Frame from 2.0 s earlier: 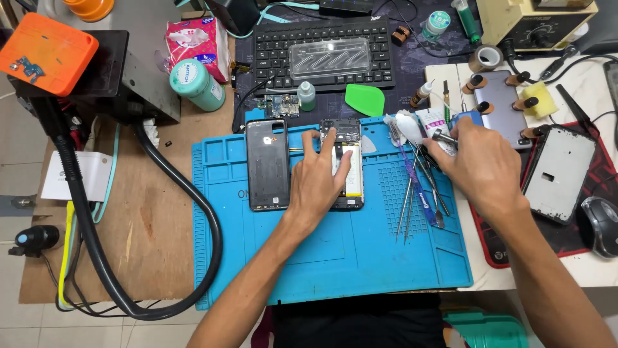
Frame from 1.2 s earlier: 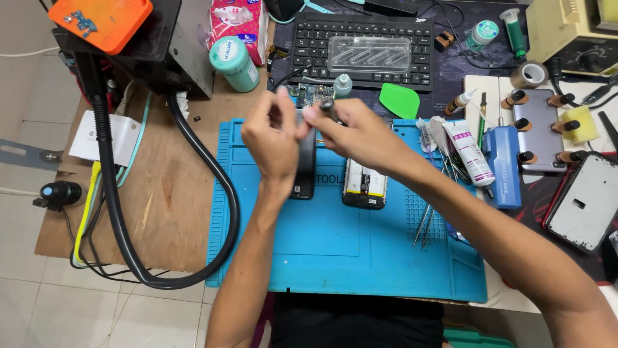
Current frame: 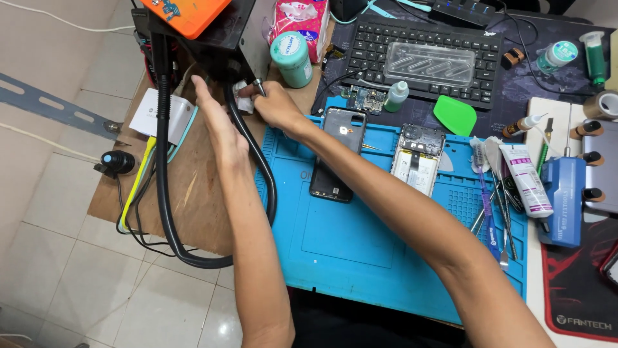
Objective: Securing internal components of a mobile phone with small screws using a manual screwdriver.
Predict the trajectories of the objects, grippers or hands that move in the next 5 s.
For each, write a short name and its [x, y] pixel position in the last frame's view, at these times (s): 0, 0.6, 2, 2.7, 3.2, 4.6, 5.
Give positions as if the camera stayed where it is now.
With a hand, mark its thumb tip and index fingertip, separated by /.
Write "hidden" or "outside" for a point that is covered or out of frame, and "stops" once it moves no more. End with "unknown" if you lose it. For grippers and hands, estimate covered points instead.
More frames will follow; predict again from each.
opened phone with exposed battery: [417, 164] [417, 164] [442, 177] [444, 165] [426, 173] stops
black precision screwdriver: [260, 88] [367, 78] [475, 178] [487, 165] [467, 167] [445, 118] [436, 120]
crumpled white tissue: [243, 97] [323, 91] [403, 155] hidden hidden hidden hidden
left hand: [191, 68]/[207, 78] [282, 78]/[283, 77] [404, 159]/[411, 150] [398, 185]/[409, 176] [408, 187]/[407, 154] [418, 102]/[426, 98] [417, 114]/[431, 110]
right hand: [255, 96]/[238, 91] [334, 105]/[328, 89] [443, 175]/[453, 180] [453, 167]/[453, 167] [434, 175]/[449, 161] [427, 126]/[461, 101] [432, 120]/[451, 115]

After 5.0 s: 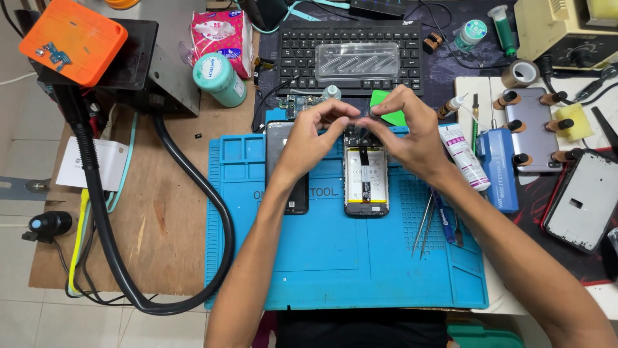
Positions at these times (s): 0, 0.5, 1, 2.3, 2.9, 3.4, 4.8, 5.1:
black precision screwdriver: [365, 120] [366, 122] [365, 121] [362, 121] [366, 113] [367, 112] [385, 110] [400, 137]
left hand: [348, 117]/[360, 111] [374, 142]/[368, 127] [334, 140]/[362, 114] [338, 139]/[346, 133] [276, 157]/[283, 168] [281, 160]/[268, 164] [339, 151]/[332, 142] [320, 151]/[369, 131]
right hand: [362, 120]/[377, 113] [363, 118]/[373, 109] [364, 113]/[369, 104] [365, 115]/[364, 98] [375, 101]/[389, 88] [374, 98]/[389, 85] [387, 94]/[404, 83] [404, 124]/[418, 111]

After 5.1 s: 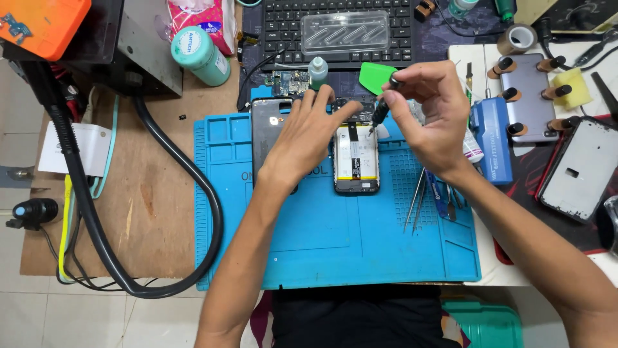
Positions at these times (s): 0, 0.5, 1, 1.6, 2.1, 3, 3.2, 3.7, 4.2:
black precision screwdriver: [383, 106] [415, 113] [429, 109] [443, 101] [415, 112] [394, 113] [395, 114] [372, 85] [367, 85]
left hand: [306, 128]/[355, 105] [325, 139]/[378, 135] [330, 139]/[385, 126] [366, 176]/[324, 141] [385, 160]/[336, 154] [383, 161]/[342, 119] [384, 160]/[342, 124] [345, 93]/[343, 86] [357, 100]/[367, 85]
right hand: [388, 92]/[401, 77] [420, 104]/[434, 101] [435, 98]/[451, 96] [457, 90]/[485, 84] [421, 100]/[441, 91] [399, 106]/[415, 94] [400, 106]/[416, 94] [375, 74]/[385, 59] [371, 74]/[380, 61]

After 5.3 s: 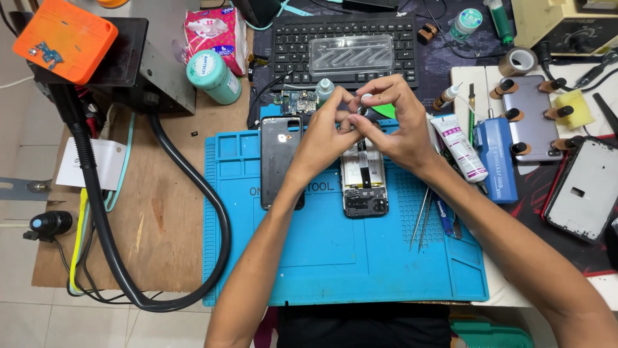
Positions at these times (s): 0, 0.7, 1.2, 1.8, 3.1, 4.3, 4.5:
black precision screwdriver: [361, 114] [361, 116] [363, 113] [362, 116] [363, 114] [365, 102] [363, 104]
left hand: [367, 122]/[358, 112] [372, 136]/[367, 106] [368, 131]/[369, 108] [368, 134]/[365, 111] [368, 135]/[363, 108] [345, 133]/[351, 120] [343, 133]/[344, 130]
right hand: [353, 114]/[368, 103] [365, 105]/[368, 99] [363, 104]/[373, 101] [361, 109]/[369, 103] [363, 103]/[369, 95] [370, 92]/[380, 74] [370, 93]/[382, 73]

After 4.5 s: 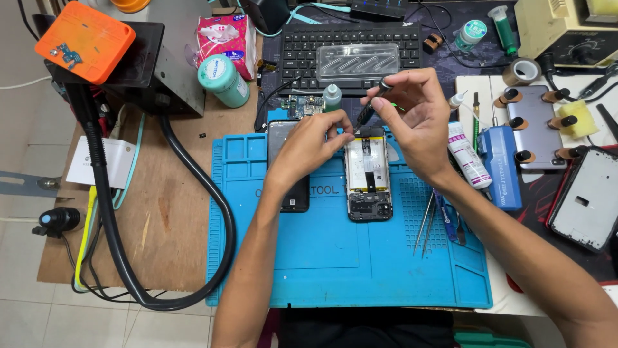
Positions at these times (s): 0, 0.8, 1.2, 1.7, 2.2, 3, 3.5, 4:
black precision screwdriver: [369, 109] [378, 104] [394, 102] [390, 106] [397, 105] [391, 108] [393, 113] [395, 110]
left hand: [348, 137]/[350, 134] [307, 157]/[283, 156] [349, 136]/[349, 130] [356, 141]/[346, 146] [354, 144]/[355, 144] stops
right hand: [376, 99]/[388, 79] [379, 93]/[393, 77] [396, 83]/[407, 73] [386, 90]/[398, 80] [392, 91]/[412, 80] [385, 101]/[400, 90] [392, 102]/[405, 98] [394, 99]/[406, 92]

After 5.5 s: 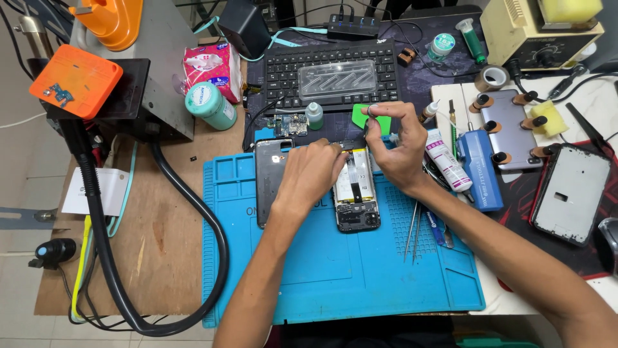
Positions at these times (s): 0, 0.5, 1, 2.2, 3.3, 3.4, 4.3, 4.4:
black precision screwdriver: [367, 126] [365, 127] [364, 123] [337, 130] [332, 126] [333, 126] [325, 126] [327, 128]
left hand: [342, 155]/[339, 157] [340, 155]/[337, 157] [340, 152]/[343, 151] [299, 170]/[283, 182] [333, 137]/[341, 121] [331, 139]/[339, 124] [340, 145]/[332, 115] [341, 146]/[333, 129]
right hand: [370, 117]/[371, 112] [369, 116]/[374, 111] [370, 114]/[371, 106] [345, 120]/[351, 113] [327, 123]/[335, 117] [327, 124]/[335, 119] [321, 122]/[332, 110] [320, 123]/[332, 114]

